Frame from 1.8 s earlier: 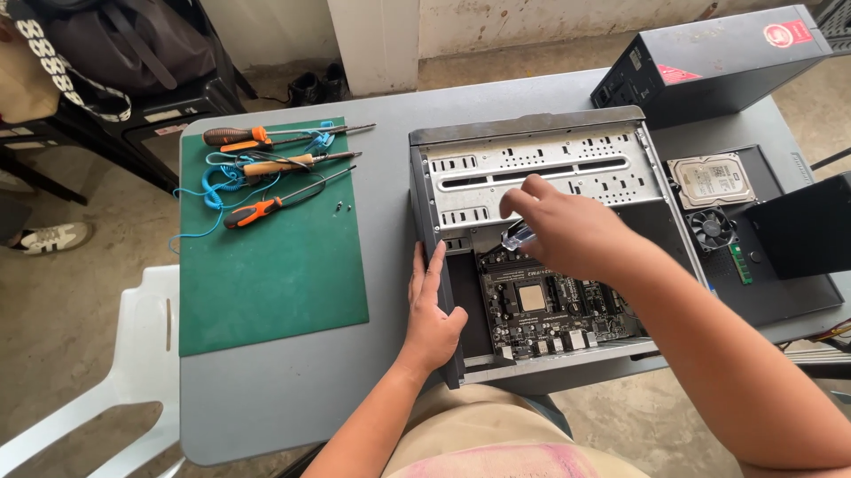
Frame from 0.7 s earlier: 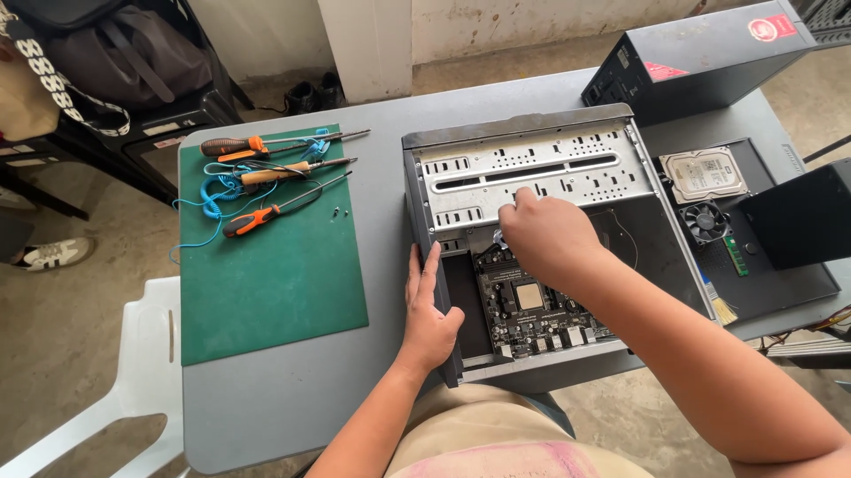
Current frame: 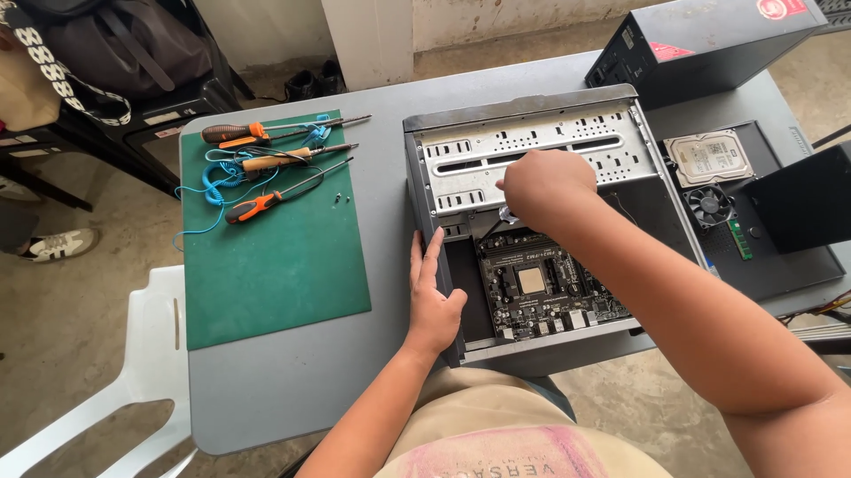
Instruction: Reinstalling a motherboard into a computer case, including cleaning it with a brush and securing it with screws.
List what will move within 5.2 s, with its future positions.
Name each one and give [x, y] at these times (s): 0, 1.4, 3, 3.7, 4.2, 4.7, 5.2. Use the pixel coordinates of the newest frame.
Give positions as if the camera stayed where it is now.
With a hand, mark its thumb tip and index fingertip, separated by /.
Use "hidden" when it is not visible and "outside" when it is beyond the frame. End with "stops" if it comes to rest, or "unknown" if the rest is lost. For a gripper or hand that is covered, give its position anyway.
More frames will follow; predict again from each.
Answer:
long screwdriver with clear and black handle: [508, 215] [487, 216] [778, 350] [737, 304] [745, 317] [684, 261] [566, 305]
small metal screw: [348, 198] [348, 198] hidden [520, 327] [529, 326] [507, 281] hidden
left hand: [453, 296]/[440, 230] [461, 285]/[442, 232] [386, 206]/[385, 210] [533, 332]/[486, 309] [540, 330]/[502, 313] [484, 286]/[438, 250] [435, 287]/[419, 273]
right hand: [527, 201]/[532, 200] [502, 212]/[509, 211] outside [808, 263]/[820, 285] [793, 301]/[802, 308] [768, 246]/[753, 234] [592, 314]/[593, 290]

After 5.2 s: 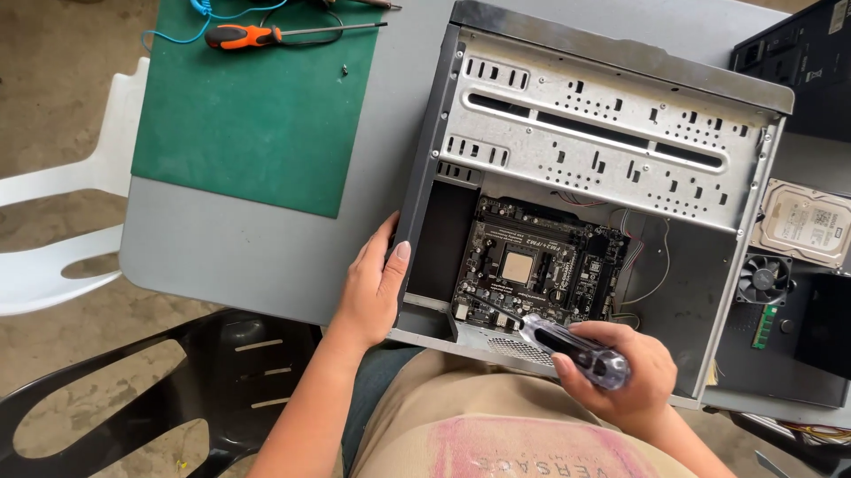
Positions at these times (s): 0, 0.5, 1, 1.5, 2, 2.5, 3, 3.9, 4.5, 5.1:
long screwdriver with clear and black handle: [539, 331] [530, 330] [512, 327] [503, 321] [506, 301] [482, 317] [487, 321] [494, 308] [510, 312] [489, 319]
right hand: [560, 358]/[578, 331] [549, 354]/[569, 332] [523, 354]/[542, 329] [507, 347]/[538, 330] [552, 349]/[525, 305] [509, 330]/[512, 331] [495, 339]/[509, 321] [520, 343]/[510, 327] [518, 334]/[548, 320] [488, 342]/[527, 338]

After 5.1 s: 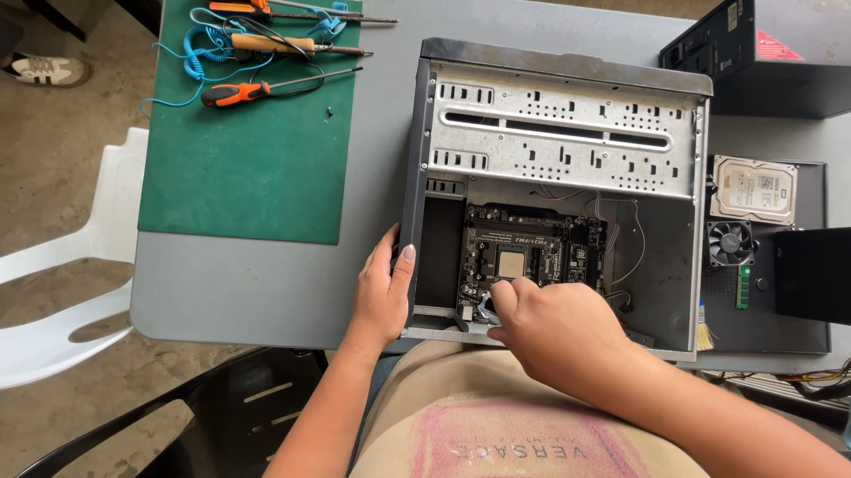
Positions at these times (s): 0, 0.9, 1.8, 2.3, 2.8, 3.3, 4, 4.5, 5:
long screwdriver with clear and black handle: [489, 305] [498, 305] [499, 316] [502, 317] [499, 313] [497, 317] [506, 322] [503, 316] [510, 307]
left hand: [406, 248]/[398, 226] [404, 250]/[395, 221] [405, 250]/[398, 209] [405, 251]/[399, 209] [406, 249]/[400, 208] [405, 251]/[399, 208] [326, 129]/[344, 114] [331, 101]/[317, 91] [315, 98]/[314, 99]
right hand: [492, 326]/[526, 316] [573, 335]/[530, 320] [512, 326]/[547, 338] [505, 341]/[538, 335] [515, 363]/[512, 321] [520, 354]/[519, 312] [503, 347]/[522, 328] [521, 359]/[515, 320] [512, 329]/[527, 327]

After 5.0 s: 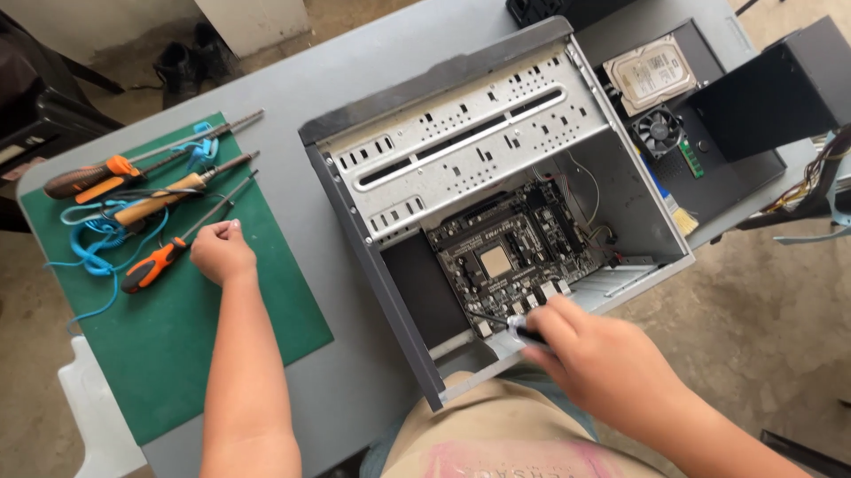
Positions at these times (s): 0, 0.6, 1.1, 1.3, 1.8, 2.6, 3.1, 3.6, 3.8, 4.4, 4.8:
long screwdriver with clear and black handle: [521, 328] [598, 286] [764, 240] [784, 235] [781, 243] [770, 221] [774, 243] [761, 235] [756, 232] [769, 233] [772, 237]
small metal screw: hidden [390, 324] [741, 337] [748, 331] [727, 296] [632, 260] [629, 271] [628, 269] [623, 276] [642, 274] [652, 275]
left hand: [230, 223]/[230, 224] [364, 327]/[354, 322] [607, 347]/[577, 331] [614, 341]/[584, 329] [611, 321]/[593, 309] [574, 301]/[543, 281] [576, 305]/[547, 288] [569, 301]/[550, 291] [568, 305]/[547, 288] [570, 302]/[552, 289] [580, 300]/[569, 289]
right hand: [534, 347]/[546, 338] [623, 267]/[631, 254] outside/[836, 214] outside outside outside/[841, 181] outside outside/[830, 189] outside outside/[836, 195] outside/[837, 196]

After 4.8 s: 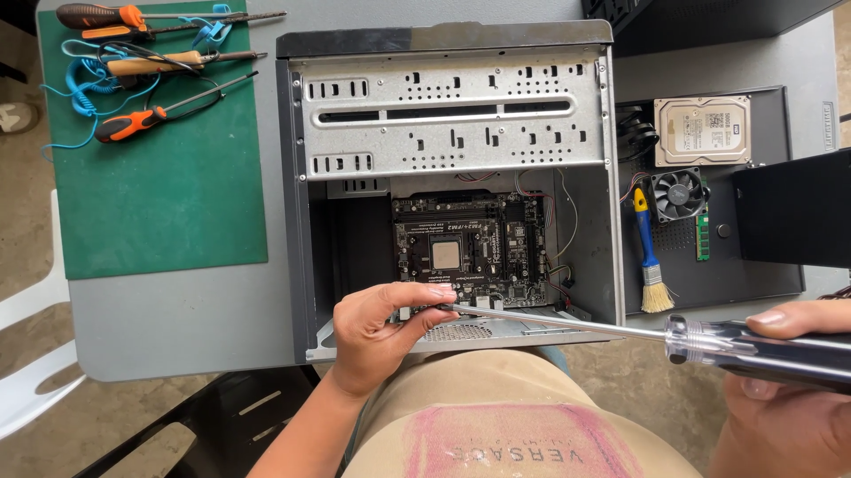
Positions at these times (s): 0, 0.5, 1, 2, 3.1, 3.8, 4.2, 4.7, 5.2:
long screwdriver with clear and black handle: [681, 339] [633, 316] [604, 313] [599, 308] [604, 299] [604, 314] [602, 307] [591, 306] [599, 309]
small metal screw: [448, 307] [513, 287] hidden hidden hidden hidden hidden hidden hidden
left hand: [452, 314]/[440, 298] [427, 276]/[417, 234] [425, 277]/[426, 255] [425, 279]/[425, 259] [428, 294]/[422, 274] stops
right hand: outside/[774, 326] [735, 325]/[749, 318] [636, 314]/[656, 312] [617, 319]/[637, 295] [629, 307]/[651, 293] [620, 316]/[643, 288] [632, 330]/[627, 285] [617, 316]/[615, 298] [632, 330]/[625, 301]

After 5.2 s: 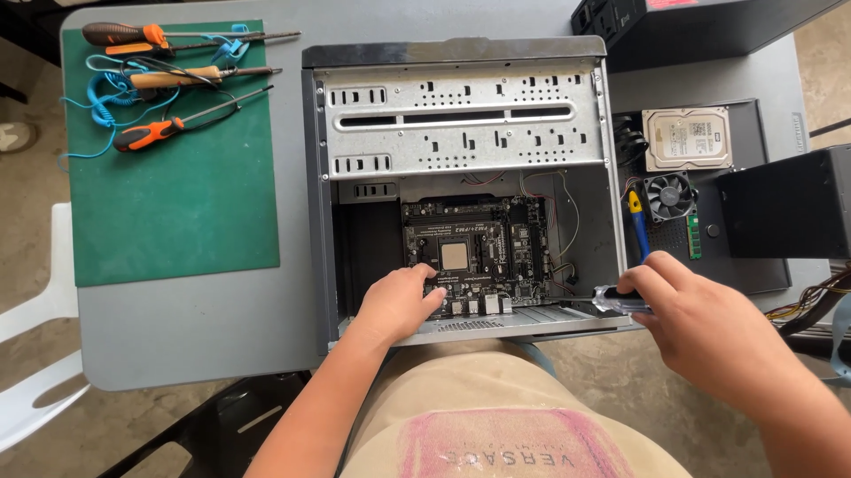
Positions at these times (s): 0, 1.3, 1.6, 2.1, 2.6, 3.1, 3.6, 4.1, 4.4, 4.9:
long screwdriver with clear and black handle: [608, 300] [595, 306] [599, 291] [597, 301] [621, 307] [610, 321] [612, 305] [601, 303] [604, 298] [633, 287]
small metal screw: [238, 106] [238, 106] [238, 106] [238, 106] [238, 106] [289, 140] [361, 189] [471, 263] [471, 266] [472, 273]
left hand: [441, 290]/[431, 277] [425, 268]/[432, 254] [253, 162]/[261, 154] [260, 169]/[259, 155] [249, 121]/[241, 120] [235, 118]/[243, 120] [272, 147]/[268, 154] [462, 273]/[457, 271] [466, 277]/[463, 272] [468, 283]/[465, 281]
right hand: [641, 318]/[632, 292] [603, 317]/[656, 314] [612, 293]/[647, 289] [613, 309]/[643, 303] [647, 325]/[672, 306] [627, 334]/[669, 340] [625, 318]/[655, 313] [613, 334]/[621, 307] [613, 316]/[646, 294] [665, 274]/[706, 278]

